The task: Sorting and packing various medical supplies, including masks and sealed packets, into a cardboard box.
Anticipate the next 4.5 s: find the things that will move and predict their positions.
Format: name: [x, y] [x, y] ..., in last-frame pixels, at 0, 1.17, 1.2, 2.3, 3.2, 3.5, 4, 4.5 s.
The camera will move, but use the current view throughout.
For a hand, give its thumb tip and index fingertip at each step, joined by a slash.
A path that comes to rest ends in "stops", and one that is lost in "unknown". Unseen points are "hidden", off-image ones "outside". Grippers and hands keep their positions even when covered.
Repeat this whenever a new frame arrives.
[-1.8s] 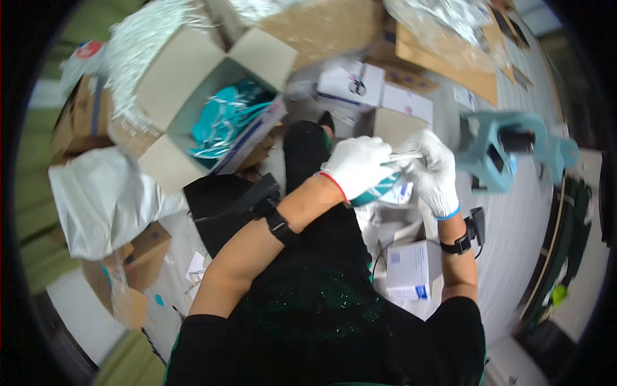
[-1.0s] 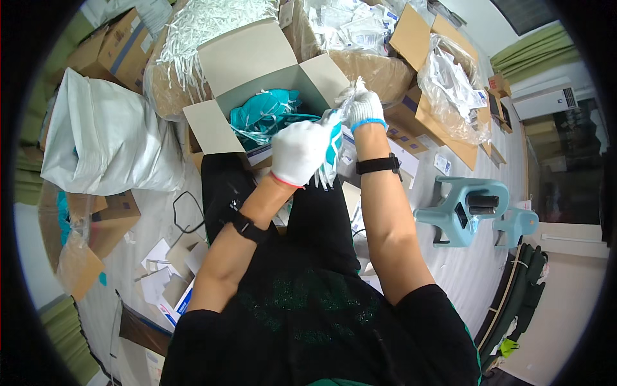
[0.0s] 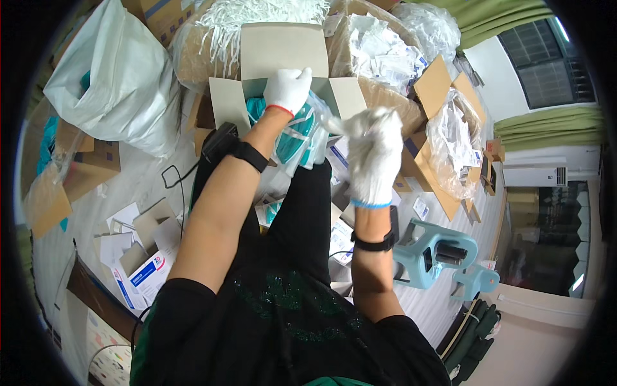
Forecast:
bunch of clear mask packets: [304, 133] [302, 116] [302, 117] [303, 99] [370, 79] [350, 89] [391, 89] [361, 93]
left hand: [309, 69]/[301, 83] [269, 94]/[281, 100] [269, 94]/[280, 100] [265, 96]/[273, 101] [301, 71]/[300, 65] [322, 81]/[318, 69] [313, 80]/[310, 79] [335, 85]/[331, 74]
right hand: [385, 119]/[376, 119] [330, 125]/[333, 126] [331, 124]/[333, 125] [353, 77]/[355, 76] [413, 89]/[412, 89] [398, 92]/[396, 94] [421, 101]/[420, 98] [402, 98]/[404, 106]

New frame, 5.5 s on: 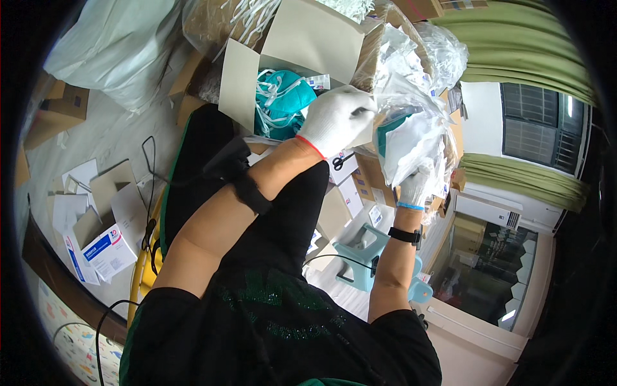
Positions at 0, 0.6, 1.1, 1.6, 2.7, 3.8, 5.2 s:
bunch of clear mask packets: [410, 133] [384, 144] [403, 142] [372, 129] [359, 118] hidden hidden
bunch of white printed mask packets: hidden hidden hidden hidden hidden [315, 239] [293, 233]
teal folded mask: hidden [363, 126] [281, 77] [286, 80] hidden hidden hidden
left hand: [367, 111]/[367, 108] [368, 138]/[368, 122] [311, 113]/[312, 110] [368, 108]/[367, 105] [307, 86]/[307, 67] [282, 118]/[279, 103] [339, 202]/[344, 202]
right hand: [419, 159]/[421, 147] [409, 160]/[412, 164] [423, 172]/[419, 172] [400, 135]/[399, 132] [398, 136]/[399, 139] [364, 225]/[359, 222] [298, 242]/[302, 243]

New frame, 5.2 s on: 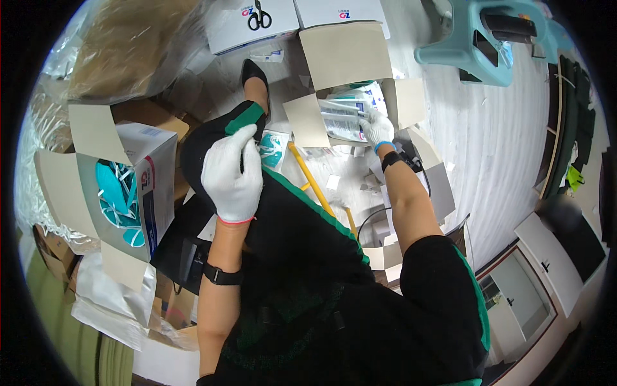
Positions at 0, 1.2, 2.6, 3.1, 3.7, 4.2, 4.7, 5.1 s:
bunch of white printed mask packets: [345, 118] [166, 246] [90, 281] [92, 302] [99, 294] [93, 309] [94, 296] hidden
teal folded mask: hidden hidden hidden hidden hidden hidden [103, 243] [109, 211]
left hand: [247, 141]/[251, 127] [123, 256]/[127, 233] [108, 216]/[107, 200] [82, 273]/[77, 257] [93, 231]/[96, 226] [88, 255]/[86, 248] [115, 258]/[113, 241] [113, 222]/[113, 217]
right hand: [361, 120]/[367, 113] [132, 81]/[136, 91] [50, 199]/[58, 201] [61, 153]/[66, 154] [58, 200]/[65, 193] [50, 152]/[59, 153] [77, 128]/[84, 130] unknown

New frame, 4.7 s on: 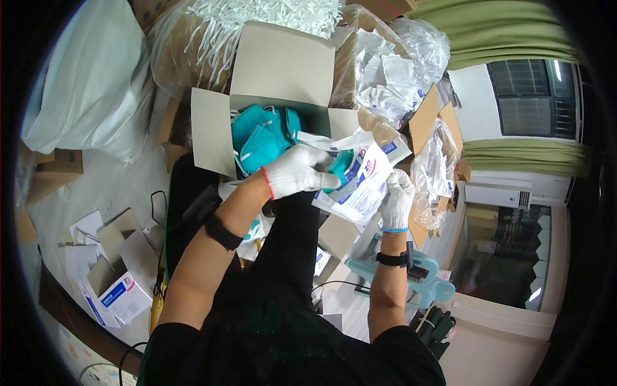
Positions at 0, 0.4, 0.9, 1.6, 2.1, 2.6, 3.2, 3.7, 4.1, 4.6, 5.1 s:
bunch of white printed mask packets: [362, 176] [421, 109] hidden hidden hidden hidden hidden hidden hidden hidden hidden
bunch of sealed teal mask packets: [253, 230] [253, 230] [253, 230] hidden hidden hidden [273, 266] [282, 270] [344, 251] [379, 224] [373, 215]
teal folded mask: [339, 169] [289, 138] [281, 139] hidden hidden hidden hidden hidden hidden hidden hidden
left hand: [331, 178]/[327, 172] [278, 138]/[270, 133] [277, 143]/[277, 131] [256, 173]/[264, 158] [251, 169]/[256, 159] [241, 168]/[247, 155] [254, 171]/[258, 157] [234, 162]/[238, 147] [229, 158]/[229, 149] [336, 187]/[329, 182] [354, 189]/[355, 177]
right hand: [390, 172]/[386, 173] [437, 135]/[432, 134] [369, 186]/[365, 188] [267, 251]/[267, 251] [236, 251]/[236, 253] [241, 256]/[243, 258] [272, 271]/[275, 271] [285, 283]/[282, 281] [339, 276]/[345, 267] [371, 260]/[378, 245] [358, 262]/[368, 241]

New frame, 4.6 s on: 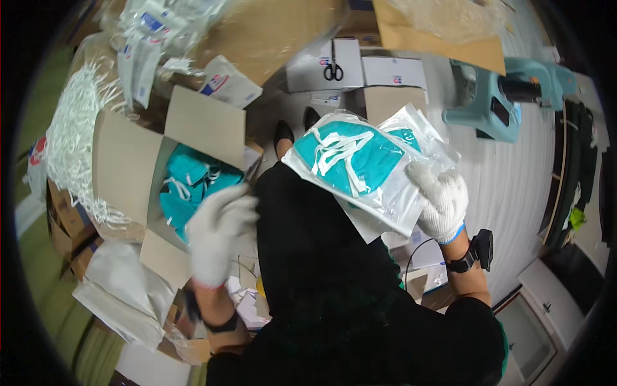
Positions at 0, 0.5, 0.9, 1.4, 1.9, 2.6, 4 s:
bunch of sealed teal mask packets: [359, 169] [210, 349] [218, 382] [246, 357] [306, 359] [319, 339] [318, 341]
left hand: [240, 209]/[242, 193] [254, 189]/[247, 163] [233, 247]/[218, 232] [195, 260]/[179, 264] [248, 251]/[251, 239] [269, 233]/[267, 203] [272, 220]/[279, 212]
right hand: [410, 201]/[410, 167] [380, 231]/[366, 204] [355, 252]/[325, 238] [392, 241]/[374, 241] [368, 267]/[355, 270] [346, 240]/[340, 226] [350, 232]/[348, 228]

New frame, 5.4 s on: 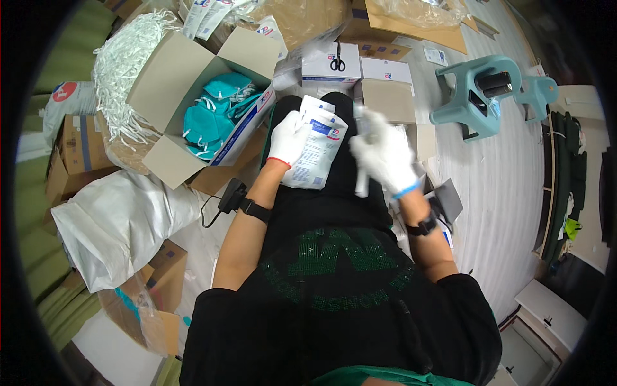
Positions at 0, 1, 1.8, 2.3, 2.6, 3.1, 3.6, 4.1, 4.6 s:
bunch of sealed teal mask packets: [316, 147] [325, 157] [228, 97] [216, 102] [198, 104] [201, 97] [223, 81] [269, 17] [223, 63]
left hand: [308, 125]/[301, 124] [331, 121]/[323, 126] [184, 112]/[202, 112] [191, 111]/[189, 101] [183, 112]/[175, 97] [209, 126]/[201, 111] [216, 128]/[212, 117] [186, 105]/[188, 98] [153, 97]/[142, 81]
right hand: [359, 137]/[363, 113] [327, 98]/[330, 101] [273, 71]/[257, 98] [245, 65]/[249, 68] [218, 72]/[220, 66] [208, 61]/[210, 64] [237, 38]/[232, 40] [285, 8]/[289, 8] [286, 31]/[297, 34]

